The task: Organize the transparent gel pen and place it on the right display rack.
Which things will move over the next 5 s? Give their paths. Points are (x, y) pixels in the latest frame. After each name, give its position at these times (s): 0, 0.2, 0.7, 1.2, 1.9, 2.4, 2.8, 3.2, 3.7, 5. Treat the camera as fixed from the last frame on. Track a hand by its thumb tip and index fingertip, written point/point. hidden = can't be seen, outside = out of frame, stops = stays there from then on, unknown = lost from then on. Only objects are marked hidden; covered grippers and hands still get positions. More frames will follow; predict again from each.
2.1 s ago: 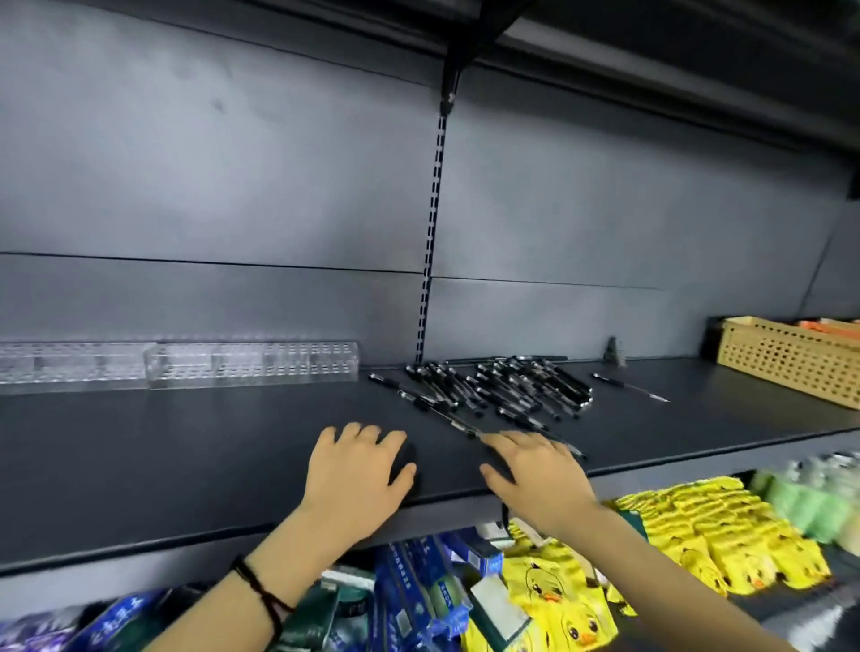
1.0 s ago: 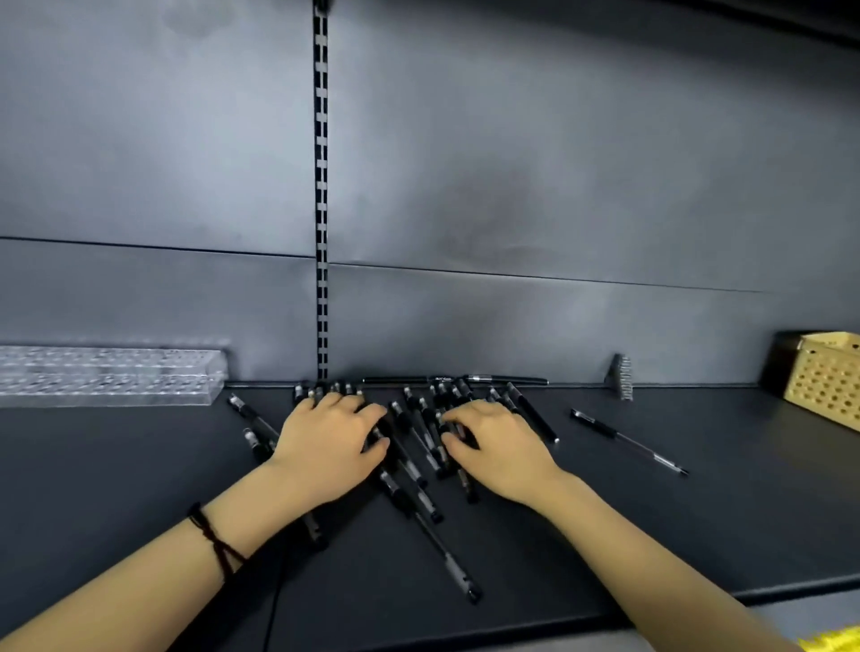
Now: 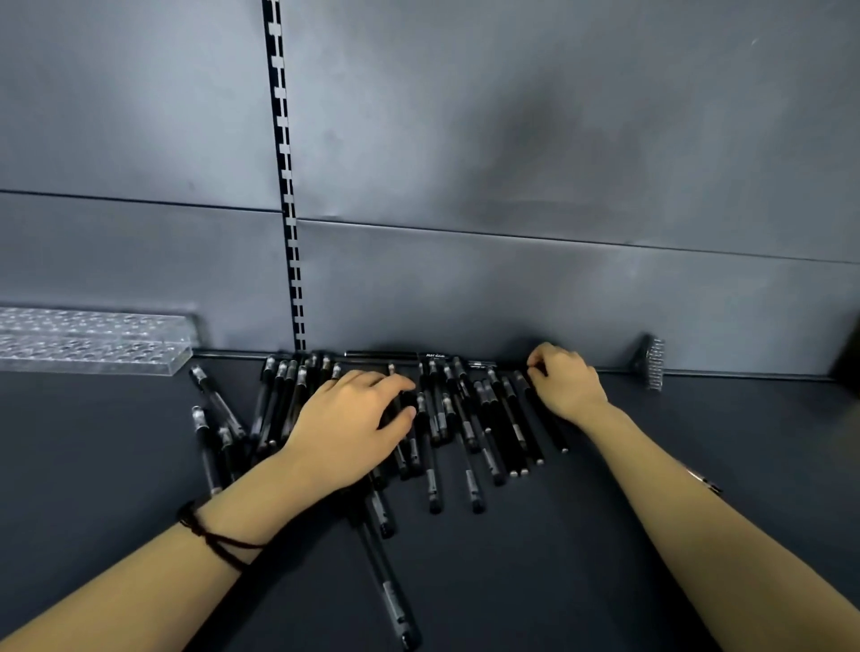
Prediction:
bunch of black pens: hidden hidden (425, 356) (415, 398) (446, 408) (411, 398) (406, 395) (408, 402) (417, 393) (271, 360)
left hand: (413, 400)/(414, 372) (415, 399)/(417, 373) (440, 342)/(449, 361) (417, 353)/(444, 359) (439, 364)/(478, 388) (435, 354)/(444, 380) (433, 353)/(450, 375) (434, 359)/(449, 376) (432, 356)/(463, 375) (294, 320)/(316, 341)
right hand: (532, 368)/(531, 364) (530, 368)/(528, 357) (435, 390)/(430, 394) (504, 397)/(529, 387) (458, 360)/(465, 366) (479, 379)/(505, 400) (485, 420)/(511, 415) (483, 421)/(503, 423) (440, 334)/(457, 356) (423, 348)/(428, 346)

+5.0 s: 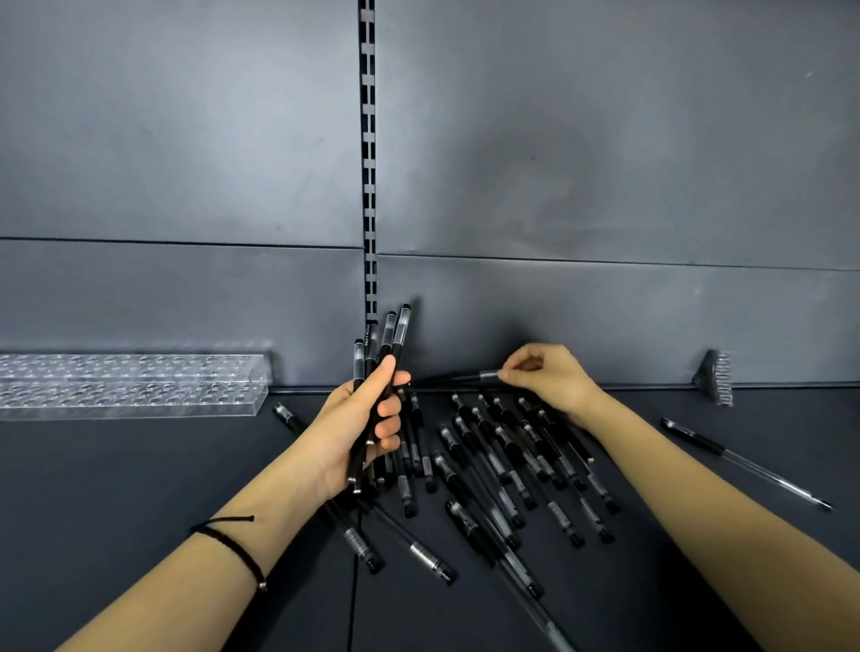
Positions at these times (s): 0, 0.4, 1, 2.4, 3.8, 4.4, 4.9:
pile of transparent gel pens: (470, 464) (470, 464) (470, 464) (470, 464) (456, 476) (450, 470) (431, 463)
bunch of black pens: (376, 397) (398, 413) (416, 423) (492, 422) (329, 407) (286, 404) (278, 420)
black pen: (457, 378) (457, 368) (438, 385) hidden hidden hidden hidden
left hand: (400, 356)/(414, 375) (430, 388)/(445, 389) (450, 384)/(457, 410) (520, 379)/(527, 391) (337, 351)/(354, 372) (297, 342)/(312, 367) (292, 361)/(302, 386)
right hand: (498, 375)/(505, 373) (500, 313)/(503, 307) (452, 350)/(435, 322) (556, 404)/(564, 406) (490, 469)/(466, 429) (461, 506)/(426, 454) (429, 488)/(407, 465)

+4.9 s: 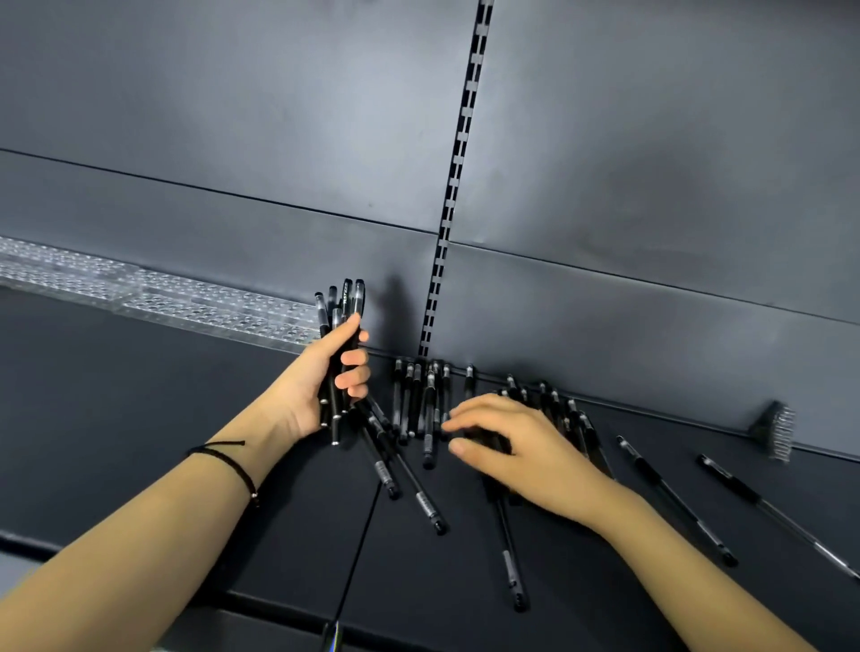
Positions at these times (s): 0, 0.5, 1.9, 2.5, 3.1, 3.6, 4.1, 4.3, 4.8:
pile of transparent gel pens: (457, 423) (475, 420) (520, 434) (476, 435) (473, 436) (458, 432) (456, 433) (438, 410) (438, 410)
bunch of black pens: (340, 360) (302, 341) (375, 376) (337, 362) (306, 342) (295, 351) (309, 355) (325, 356) (435, 374)
left hand: (360, 315)/(364, 337) (317, 297)/(320, 314) (392, 342)/(421, 358) (364, 319)/(351, 335) (325, 301)/(323, 309) (295, 291)/(300, 322) (323, 302)/(315, 325) (349, 317)/(343, 318) (468, 335)/(470, 342)
right hand: (451, 443)/(437, 423) (404, 455)/(400, 404) (425, 407)/(431, 418) (463, 420)/(483, 387) (467, 413)/(487, 387) (518, 386)/(519, 351) (520, 404)/(524, 380) (560, 371)/(551, 352) (680, 428)/(675, 409)

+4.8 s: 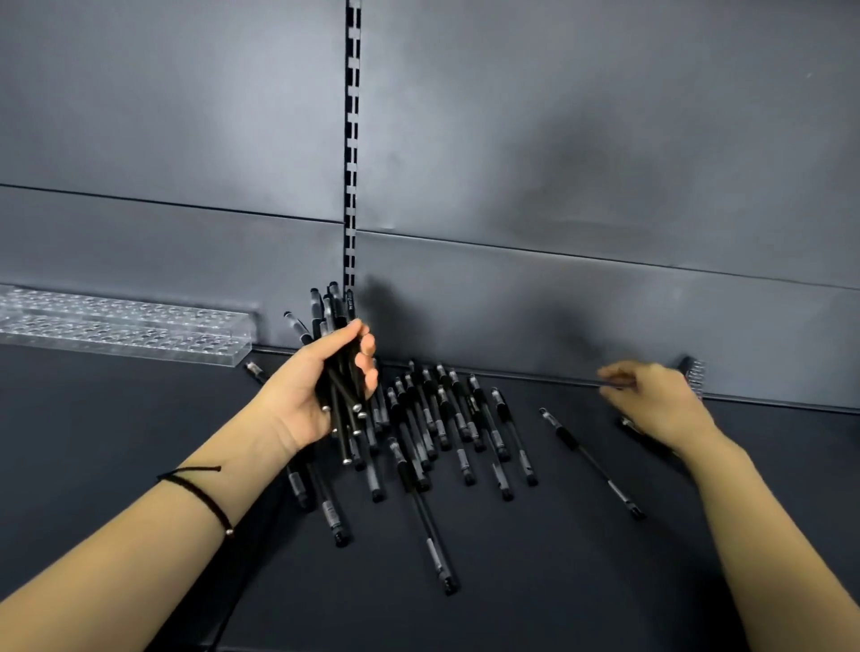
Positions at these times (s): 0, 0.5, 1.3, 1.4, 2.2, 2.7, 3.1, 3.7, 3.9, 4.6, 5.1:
bunch of black pens: (336, 370) (441, 390) (499, 389) (537, 403) (541, 459) (314, 428) outside outside outside outside outside
transparent gel pen with black grip: (658, 446) (658, 477) (598, 500) (598, 500) (598, 500) hidden hidden hidden hidden hidden hidden
left hand: (367, 325)/(371, 332) (451, 345)/(449, 351) (535, 375)/(530, 388) (563, 415)/(565, 418) (573, 482)/(567, 460) (409, 399)/(416, 409) outside outside outside outside outside
right hand: (598, 394)/(594, 376) (578, 414)/(581, 416) (566, 316)/(538, 321) (620, 277)/(551, 271) (474, 399)/(479, 388) (357, 286)/(343, 301) outside outside outside outside outside

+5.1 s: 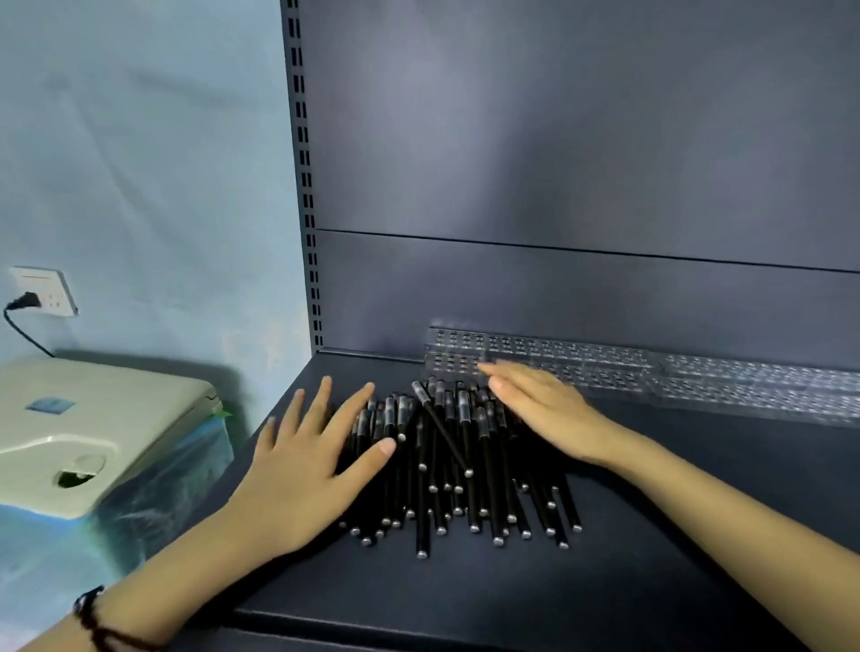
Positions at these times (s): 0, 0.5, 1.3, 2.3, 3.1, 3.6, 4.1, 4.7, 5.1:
pile of transparent gel pens: (859, 451) (859, 451) (859, 451) outside (857, 467) outside outside (845, 460) (823, 463)
left hand: (385, 449)/(377, 380) (426, 425)/(426, 388) outside outside outside outside outside outside outside
right hand: (493, 379)/(476, 362) (521, 405)/(516, 377) outside outside outside outside outside outside outside

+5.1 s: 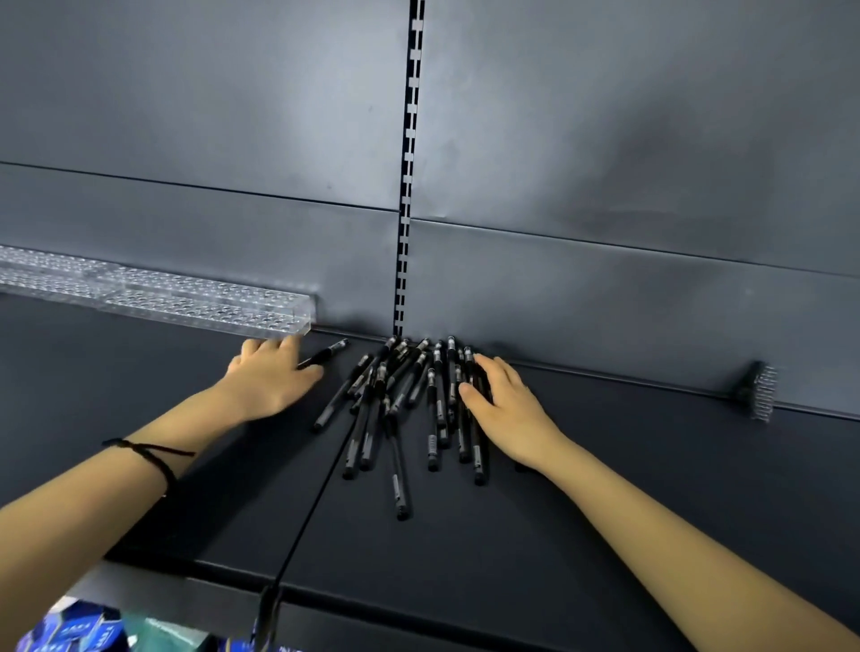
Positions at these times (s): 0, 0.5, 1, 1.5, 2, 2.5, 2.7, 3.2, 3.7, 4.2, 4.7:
pile of transparent gel pens: (406, 401) (405, 400) (344, 402) (240, 401) (211, 381) (239, 384) (261, 397) (279, 408) (278, 406) (293, 410) (257, 403)
left hand: (319, 367)/(302, 339) (381, 372)/(359, 341) (344, 379)/(333, 349) (268, 369)/(280, 334) (144, 541)/(253, 452) (222, 481)/(288, 431) (226, 368)/(261, 326) (283, 367)/(283, 329) (282, 363)/(281, 322) (305, 384)/(301, 335) (215, 519)/(300, 382)
right hand: (459, 383)/(473, 350) (435, 384)/(454, 351) (364, 394)/(389, 365) (283, 388)/(325, 357) (309, 313)/(327, 311) (308, 299)/(302, 334) (347, 300)/(353, 316) (307, 290)/(313, 320) (298, 285)/(303, 323) (323, 292)/(333, 326) (371, 328)/(383, 337)

